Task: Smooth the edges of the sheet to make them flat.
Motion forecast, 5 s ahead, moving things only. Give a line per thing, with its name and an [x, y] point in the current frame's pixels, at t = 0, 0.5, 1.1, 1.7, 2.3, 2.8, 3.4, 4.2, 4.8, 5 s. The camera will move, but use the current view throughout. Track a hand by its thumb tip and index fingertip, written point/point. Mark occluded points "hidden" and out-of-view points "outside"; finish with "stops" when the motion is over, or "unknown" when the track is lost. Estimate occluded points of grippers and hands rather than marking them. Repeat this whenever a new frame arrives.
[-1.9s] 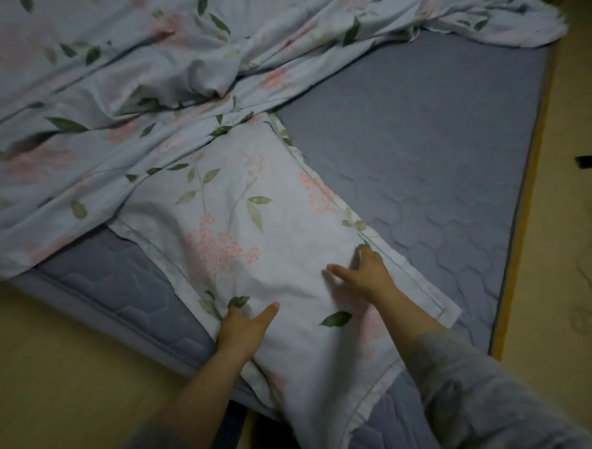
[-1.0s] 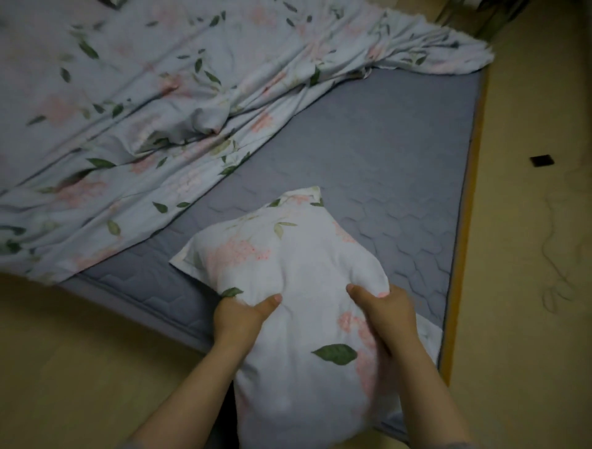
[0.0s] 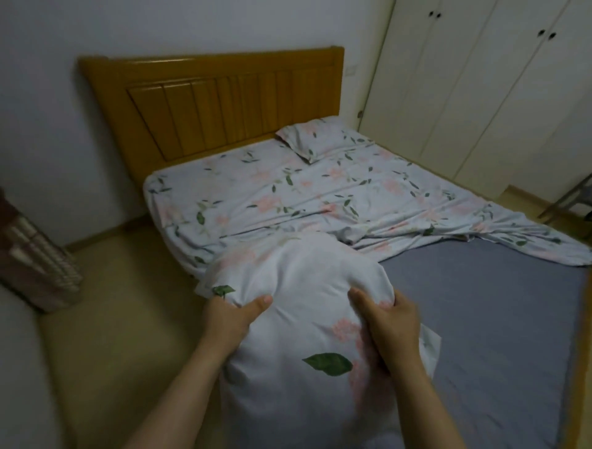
floral pillow: [310, 319] [220, 275] [176, 197] [178, 165] [202, 147] [222, 139] [215, 163] [218, 171] stops
left hand: [271, 298]/[249, 286] [153, 234]/[126, 228] [120, 148]/[94, 149] [132, 112]/[127, 114] [176, 97]/[178, 96] [202, 98]/[204, 98] [178, 163]/[181, 163] [181, 167]/[174, 169] [189, 159]/[188, 156] [189, 168]/[196, 158]
right hand: [353, 292]/[362, 300] [223, 221]/[233, 226] [172, 139]/[181, 145] [167, 112]/[173, 117] [194, 96]/[199, 100] [212, 103]/[219, 111] [198, 174]/[207, 184] [199, 172]/[211, 182] [203, 166]/[219, 172] [197, 170]/[218, 175]

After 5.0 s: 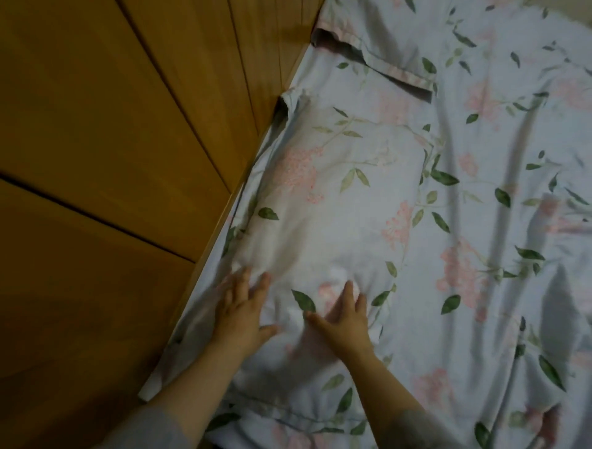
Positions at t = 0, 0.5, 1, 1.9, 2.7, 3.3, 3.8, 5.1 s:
floral pillow: [314, 241] [315, 244] [322, 255] [346, 258] stops
floral bed sheet: [509, 222] [509, 222] [509, 222] [509, 222] [509, 222] [509, 222] [509, 222] [463, 260]
left hand: [282, 321]/[264, 265] [278, 419]/[281, 388] outside/[288, 420] outside outside outside outside outside
right hand: [306, 309]/[351, 280] [338, 414]/[384, 381] outside outside outside outside outside outside

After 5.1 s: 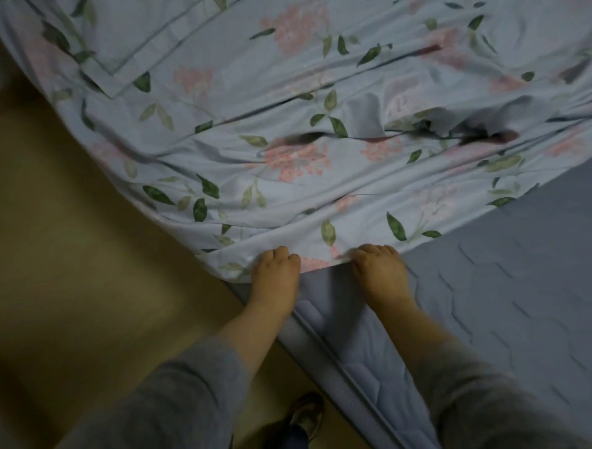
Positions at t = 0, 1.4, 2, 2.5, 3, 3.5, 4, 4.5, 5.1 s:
floral bed sheet: [352, 102] [362, 98] [385, 84] [432, 72] [451, 67] [490, 63] [554, 69] [522, 95] [546, 208]
left hand: [292, 272]/[291, 263] [153, 409]/[144, 440] outside/[229, 397] outside outside unknown
right hand: [360, 271]/[358, 268] outside outside outside outside unknown

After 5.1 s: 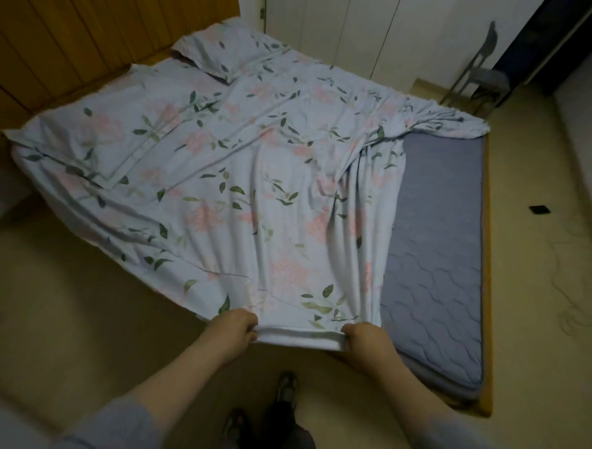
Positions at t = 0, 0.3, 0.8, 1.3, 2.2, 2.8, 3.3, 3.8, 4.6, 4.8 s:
floral bed sheet: [264, 171] [252, 181] [250, 216] [270, 164] stops
left hand: [259, 330]/[248, 335] [247, 355]/[238, 366] [225, 405]/[224, 408] [232, 398]/[235, 396] [310, 352]/[308, 351] [453, 374]/[449, 372] [489, 313]/[477, 307] [545, 304]/[531, 301] [516, 371]/[506, 369] [502, 387]/[491, 382]
right hand: [339, 338]/[342, 339] [336, 354]/[337, 357] [324, 397]/[325, 396] [323, 402]/[317, 376] [367, 368]/[359, 357] [509, 379]/[492, 354] [543, 325]/[524, 307] [591, 294]/[568, 281] [552, 329]/[526, 320] [531, 336]/[507, 328]

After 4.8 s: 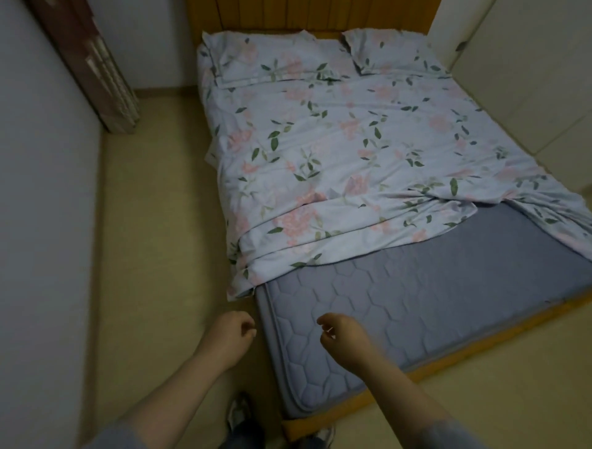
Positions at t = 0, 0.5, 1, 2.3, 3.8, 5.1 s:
floral bed sheet: [352, 157] [352, 157] [352, 157] [302, 222] [303, 245] [305, 263]
left hand: [253, 327]/[254, 322] [258, 338]/[258, 335] [238, 325]/[236, 317] [263, 283]/[256, 266] [277, 321]/[269, 292] [265, 330]/[269, 319]
right hand: [322, 329]/[317, 315] [315, 319]/[307, 308] [270, 312]/[267, 301] [282, 267]/[278, 261] [305, 296]/[303, 292] [320, 328]/[320, 317]

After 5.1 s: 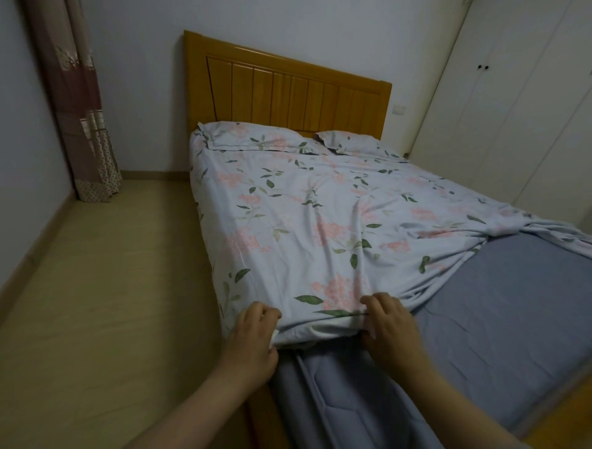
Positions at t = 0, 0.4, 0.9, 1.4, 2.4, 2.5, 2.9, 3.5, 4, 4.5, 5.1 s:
floral bed sheet: [333, 208] [330, 209] [327, 210] [329, 213] [320, 216] [320, 217] [318, 219] [319, 242] [316, 254] [328, 256] [347, 288]
left hand: [273, 343]/[279, 321] [246, 305]/[249, 312] [295, 319]/[286, 299] [276, 288]/[269, 305] [270, 291]/[262, 311] [263, 286]/[261, 304] [284, 309]/[275, 323] [308, 422]/[297, 417] outside outside outside
right hand: [367, 336]/[366, 313] [337, 338]/[336, 297] [352, 313]/[334, 284] [370, 291]/[368, 297] [313, 305]/[314, 277] [317, 297]/[314, 275] [337, 314]/[338, 310] [365, 415]/[368, 414] outside outside outside

